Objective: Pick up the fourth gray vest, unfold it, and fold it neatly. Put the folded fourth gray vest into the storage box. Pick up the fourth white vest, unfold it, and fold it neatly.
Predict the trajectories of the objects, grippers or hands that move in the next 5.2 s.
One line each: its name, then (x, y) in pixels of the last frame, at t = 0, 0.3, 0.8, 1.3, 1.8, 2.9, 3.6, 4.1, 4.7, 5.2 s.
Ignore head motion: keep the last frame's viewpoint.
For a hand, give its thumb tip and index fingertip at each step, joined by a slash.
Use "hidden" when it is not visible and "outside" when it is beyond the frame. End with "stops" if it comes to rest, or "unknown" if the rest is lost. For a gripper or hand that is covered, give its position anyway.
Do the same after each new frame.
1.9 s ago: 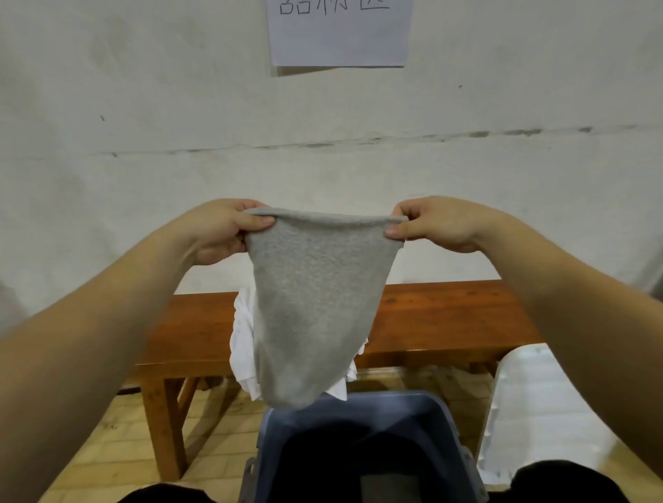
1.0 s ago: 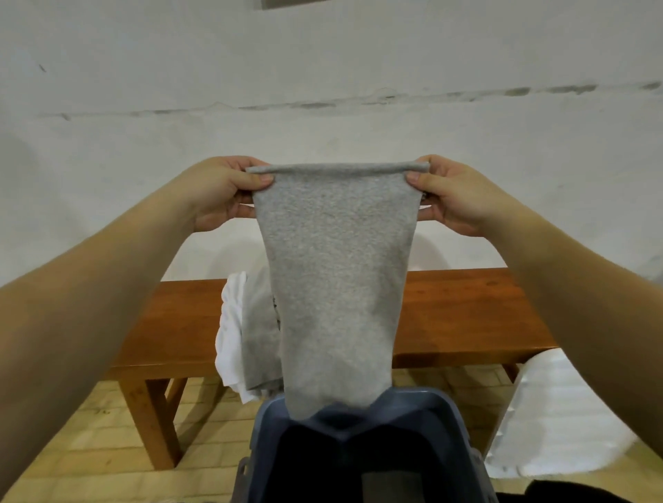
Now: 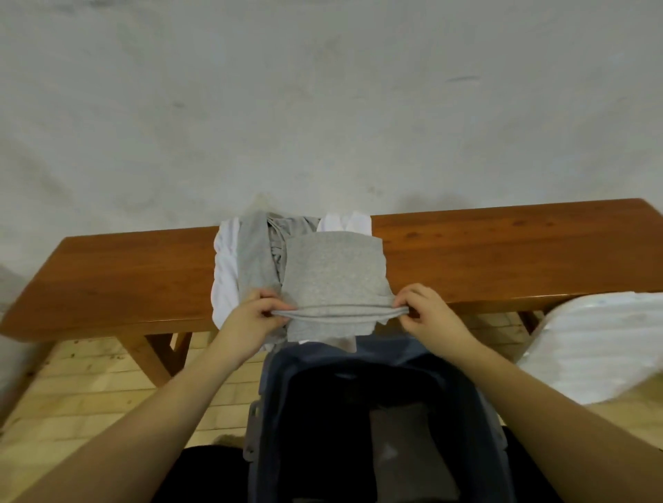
gray vest: (337, 282) (338, 287) (342, 290) (363, 297) (398, 349) (330, 402) (326, 452) (327, 445) (320, 466) (320, 466)
white vest: (345, 223) (345, 223) (345, 223) (345, 223) (345, 223) (345, 223) (345, 223) (345, 223) (345, 223) (340, 267)
left hand: (284, 322)/(293, 314) (288, 336)/(294, 329) (311, 306)/(308, 305) (326, 276)/(328, 277) (343, 292)/(349, 296) (291, 411)/(286, 411) (285, 488)/(283, 495) (301, 448)/(299, 452) (302, 349)/(305, 343) (323, 325)/(328, 293)
right hand: (400, 318)/(391, 312) (399, 335)/(389, 325) (382, 299)/(383, 304) (398, 309)/(383, 308) (424, 343)/(411, 345) (373, 405)/(370, 407) (365, 484)/(371, 491) (365, 453)/(371, 470) (370, 343)/(364, 337) (353, 311)/(345, 282)

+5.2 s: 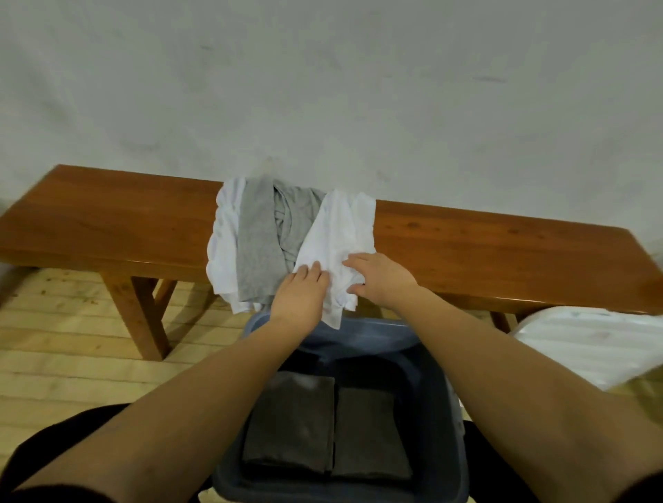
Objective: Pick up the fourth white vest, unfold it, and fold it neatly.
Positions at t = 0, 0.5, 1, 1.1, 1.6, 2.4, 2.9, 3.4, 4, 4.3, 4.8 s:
white vest: (338, 244) (340, 245) (342, 262) (345, 257) (365, 205) (291, 245) (268, 229) (278, 241) (354, 298) (400, 309) (521, 266)
left hand: (315, 294)/(324, 264) (313, 264)/(318, 264) (317, 207)/(320, 218) (319, 174)/(327, 183) (377, 12)/(375, 55) outside outside outside/(205, 37) (325, 86)/(316, 122) (398, 163)/(398, 222) (458, 168)/(461, 201)
right hand: (347, 285)/(343, 256) (346, 270)/(344, 258) (371, 223)/(365, 227) (392, 196)/(386, 196) (480, 54)/(469, 50) (351, 258)/(340, 266) (354, 300)/(348, 301) (473, 223)/(459, 223) outside outside outside

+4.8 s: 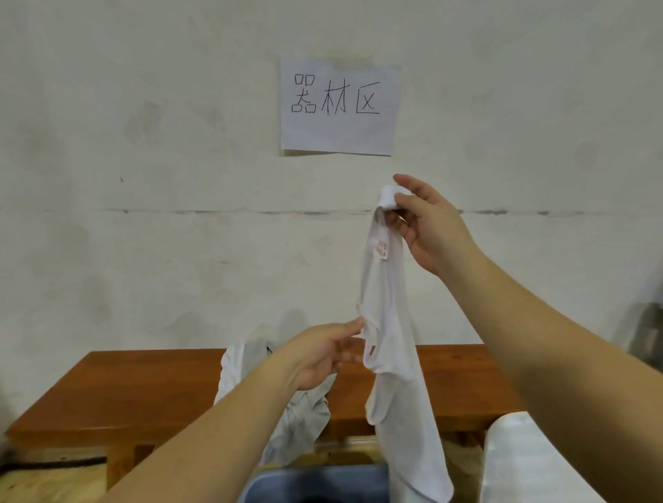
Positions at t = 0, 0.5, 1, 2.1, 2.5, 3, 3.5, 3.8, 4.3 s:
white vest: (399, 363) (373, 359) (380, 355) (358, 377) (345, 388) (320, 398) (326, 412) (348, 419) (347, 418)
left hand: (364, 321)/(372, 336) (334, 278)/(361, 296) (312, 227)/(315, 207) (357, 232)/(359, 236) (337, 231)/(341, 235) (306, 238)/(312, 243) (287, 246)/(293, 252) (298, 239)/(304, 241) (323, 297)/(317, 294)
right hand: (395, 198)/(392, 179) (429, 225)/(425, 194) (441, 213)/(434, 211) (356, 224)/(366, 232) (348, 326)/(343, 309) (359, 411)/(362, 402) (381, 403)/(384, 411) (377, 347)/(363, 340) (347, 353)/(340, 348)

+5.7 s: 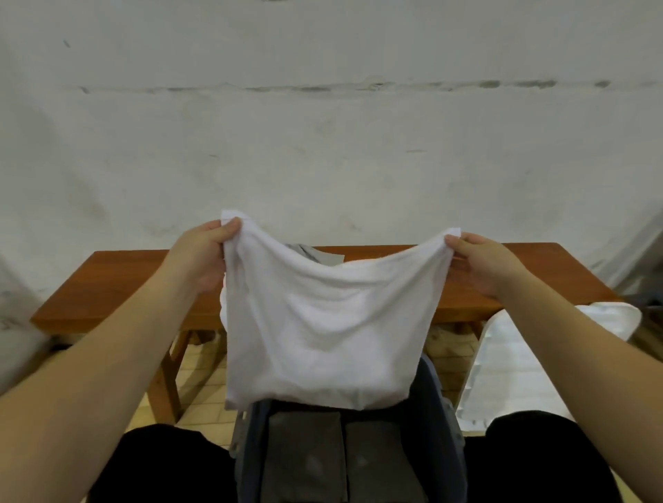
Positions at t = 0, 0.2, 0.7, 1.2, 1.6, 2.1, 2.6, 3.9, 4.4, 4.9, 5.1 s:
white vest: (329, 327) (333, 310) (332, 295) (331, 301) (331, 266) (332, 233) (348, 244) (366, 225) (333, 245) (348, 254) (352, 246)
left hand: (242, 221)/(251, 226) (217, 210)/(224, 215) (197, 220)/(213, 216) (209, 226)/(217, 225) (200, 185)/(202, 198) (165, 121)/(178, 125) (357, 62)/(369, 81) (318, 211)/(318, 202) (297, 161)/(293, 161) (296, 166)/(301, 167) (303, 153)/(310, 155)
right hand: (445, 236)/(439, 238) (463, 232)/(458, 236) (466, 235)/(455, 234) (463, 240)/(458, 242) (478, 212)/(474, 222) (509, 146)/(499, 151) (354, 96)/(351, 85) (382, 88)/(395, 90) (422, 173)/(432, 174) (428, 176)/(438, 173) (437, 171)/(432, 169)

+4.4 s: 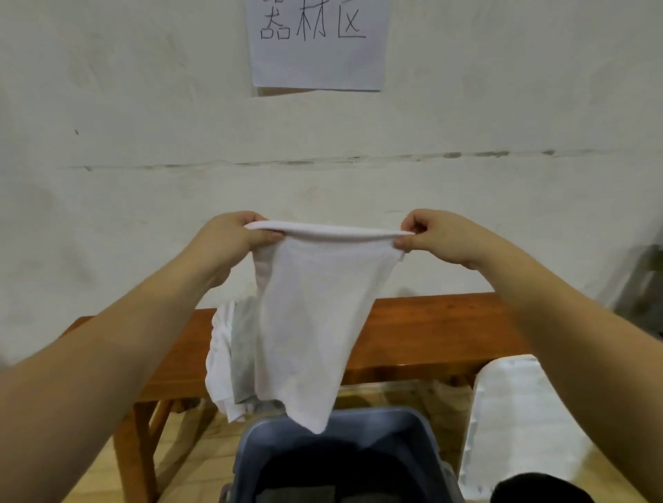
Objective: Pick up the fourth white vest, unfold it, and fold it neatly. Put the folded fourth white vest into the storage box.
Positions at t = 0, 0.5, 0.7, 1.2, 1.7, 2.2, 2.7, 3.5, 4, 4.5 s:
white vest: (316, 311) (331, 318) (334, 310) (366, 315) (375, 305) (378, 315) (378, 336) (381, 341) (383, 379) (388, 483)
left hand: (281, 235)/(277, 235) (280, 238)/(285, 239) (286, 228)/(293, 228) (322, 236)/(330, 239) (345, 239)/(344, 243) (348, 265)/(349, 266) (344, 356)/(348, 355) (353, 356)/(347, 359) (356, 403)/(355, 396) (349, 476)/(357, 476)
right hand: (395, 241)/(403, 242) (400, 243)/(409, 241) (408, 239)/(403, 237) (444, 238)/(429, 241) (419, 237)/(415, 238) (418, 261)/(415, 263) (419, 365)/(413, 363) (420, 359)/(417, 364) (423, 406)/(414, 400) (426, 464)/(421, 467)

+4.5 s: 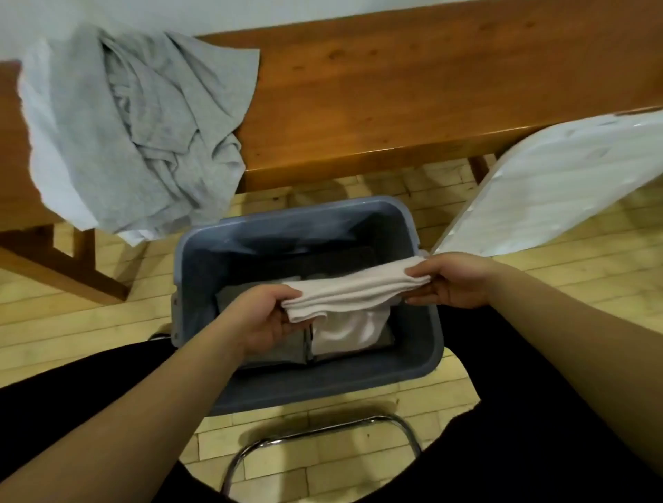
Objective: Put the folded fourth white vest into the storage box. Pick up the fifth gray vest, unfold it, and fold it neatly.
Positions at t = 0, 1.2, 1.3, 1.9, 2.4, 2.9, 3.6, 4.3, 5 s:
white vest: (352, 299) (342, 241) (339, 240) (319, 261) (310, 286) (334, 279) (343, 310) (337, 311) (317, 318)
left hand: (303, 299)/(313, 296) (319, 230)/(339, 229) (318, 229)/(337, 228) (267, 253)/(285, 254) (259, 283)/(271, 286) (285, 280)/(293, 281) (309, 344)/(310, 346) (296, 311)/(294, 326) (122, 228)/(90, 182)
right hand: (402, 275)/(396, 274) (347, 274)/(326, 269) (343, 273)/(321, 265) (365, 263)/(354, 261) (362, 283)/(358, 289) (397, 262)/(392, 253) (393, 326)/(394, 330) (361, 304)/(361, 313) (177, 192)/(152, 164)

